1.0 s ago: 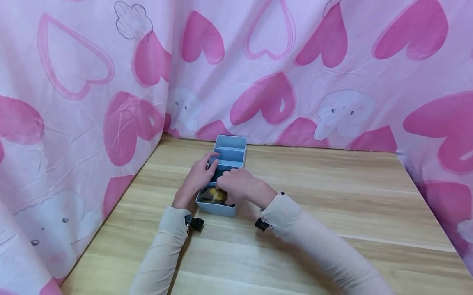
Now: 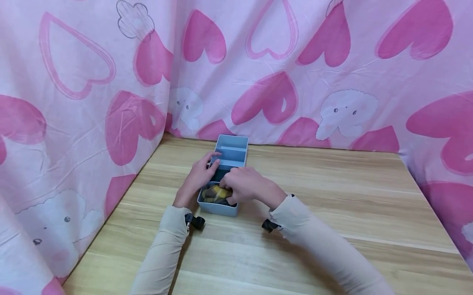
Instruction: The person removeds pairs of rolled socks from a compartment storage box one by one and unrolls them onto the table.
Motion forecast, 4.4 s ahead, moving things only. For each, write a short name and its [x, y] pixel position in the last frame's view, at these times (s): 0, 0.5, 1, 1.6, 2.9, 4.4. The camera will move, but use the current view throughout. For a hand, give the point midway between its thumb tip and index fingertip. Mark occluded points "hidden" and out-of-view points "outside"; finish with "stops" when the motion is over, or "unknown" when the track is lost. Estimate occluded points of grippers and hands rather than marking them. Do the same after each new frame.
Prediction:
yellow and brown plaid sock: [217, 194] [219, 191] [228, 188] [263, 189] [274, 194] [275, 198]
left hand: [220, 157] [220, 157] [220, 157] [220, 157] [238, 161] [280, 221]
right hand: [224, 198] [228, 194] [237, 190] [272, 190] [279, 194] [279, 181]

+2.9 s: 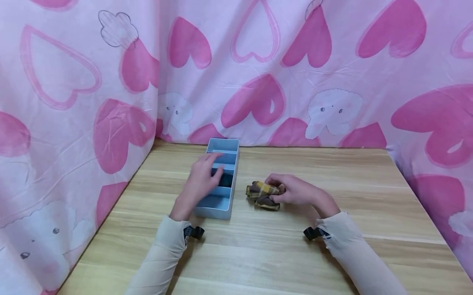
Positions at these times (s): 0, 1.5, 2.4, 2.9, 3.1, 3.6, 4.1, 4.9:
left hand: [227, 163] [270, 221] [272, 223] [273, 223] [274, 224] [275, 225] [275, 225] [272, 200]
right hand: [269, 194] [268, 182] [270, 178] [271, 176] [274, 169] [276, 164] [273, 163] [273, 183]

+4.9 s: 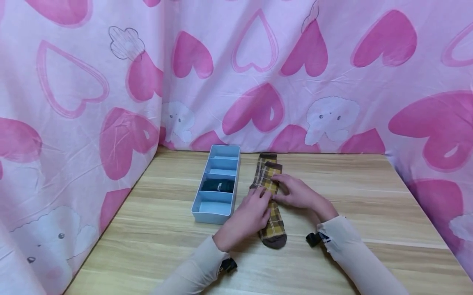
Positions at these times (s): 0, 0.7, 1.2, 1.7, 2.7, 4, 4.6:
yellow and brown plaid sock: [272, 203] [274, 199] [282, 198] [287, 196] [284, 196] [282, 179] [282, 179]
yellow and brown plaid sock: [260, 179] [262, 185] [263, 188] [263, 191] [262, 192] [252, 201] [252, 201]
left hand: [273, 204] [259, 202] [264, 204] [261, 209] [265, 194] [219, 166] [208, 164]
right hand: [273, 187] [283, 190] [290, 190] [292, 185] [286, 179] [259, 184] [229, 186]

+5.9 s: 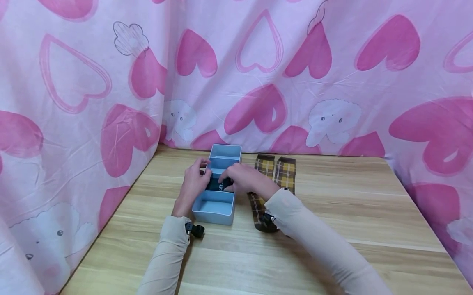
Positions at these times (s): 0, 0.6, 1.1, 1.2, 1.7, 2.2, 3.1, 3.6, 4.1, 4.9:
pair of dark green socks: [220, 184] [218, 184] [217, 184] [217, 183] [219, 182] [220, 178] [255, 175] [284, 182] [303, 191] [309, 195]
left hand: [210, 165] [209, 165] [209, 165] [208, 164] [209, 165] [207, 165] [208, 165] [208, 165] [209, 165] [232, 163]
right hand: [221, 188] [222, 188] [223, 187] [223, 187] [225, 183] [227, 178] [265, 176] [294, 182] [312, 190] [311, 199]

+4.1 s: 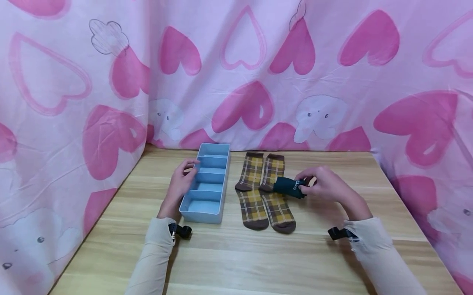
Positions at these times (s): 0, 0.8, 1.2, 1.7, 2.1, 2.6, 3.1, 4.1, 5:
pair of dark green socks: [290, 188] [296, 192] [299, 186] [302, 187] [303, 188] [303, 188] [303, 194] stops
left hand: [197, 164] [219, 162] [282, 196] [303, 215] [301, 213] [303, 208] [307, 215] [305, 220] [305, 224]
right hand: [299, 186] [299, 195] [303, 190] [306, 190] [308, 188] [308, 187] [307, 193] [305, 187] [305, 184]

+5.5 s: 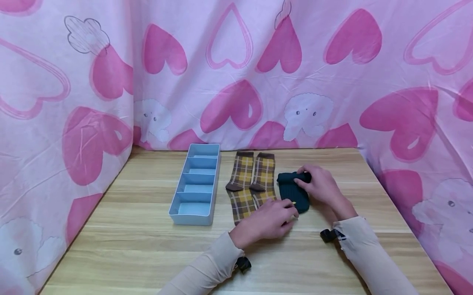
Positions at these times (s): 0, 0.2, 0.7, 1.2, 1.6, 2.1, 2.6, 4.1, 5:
left hand: [297, 224] [297, 225] [297, 226] [298, 225] [298, 222] [298, 222] [298, 221] [298, 222] [289, 206]
right hand: [299, 178] [300, 177] [299, 181] [300, 180] [299, 179] [296, 173] [294, 171] [291, 166] [302, 175]

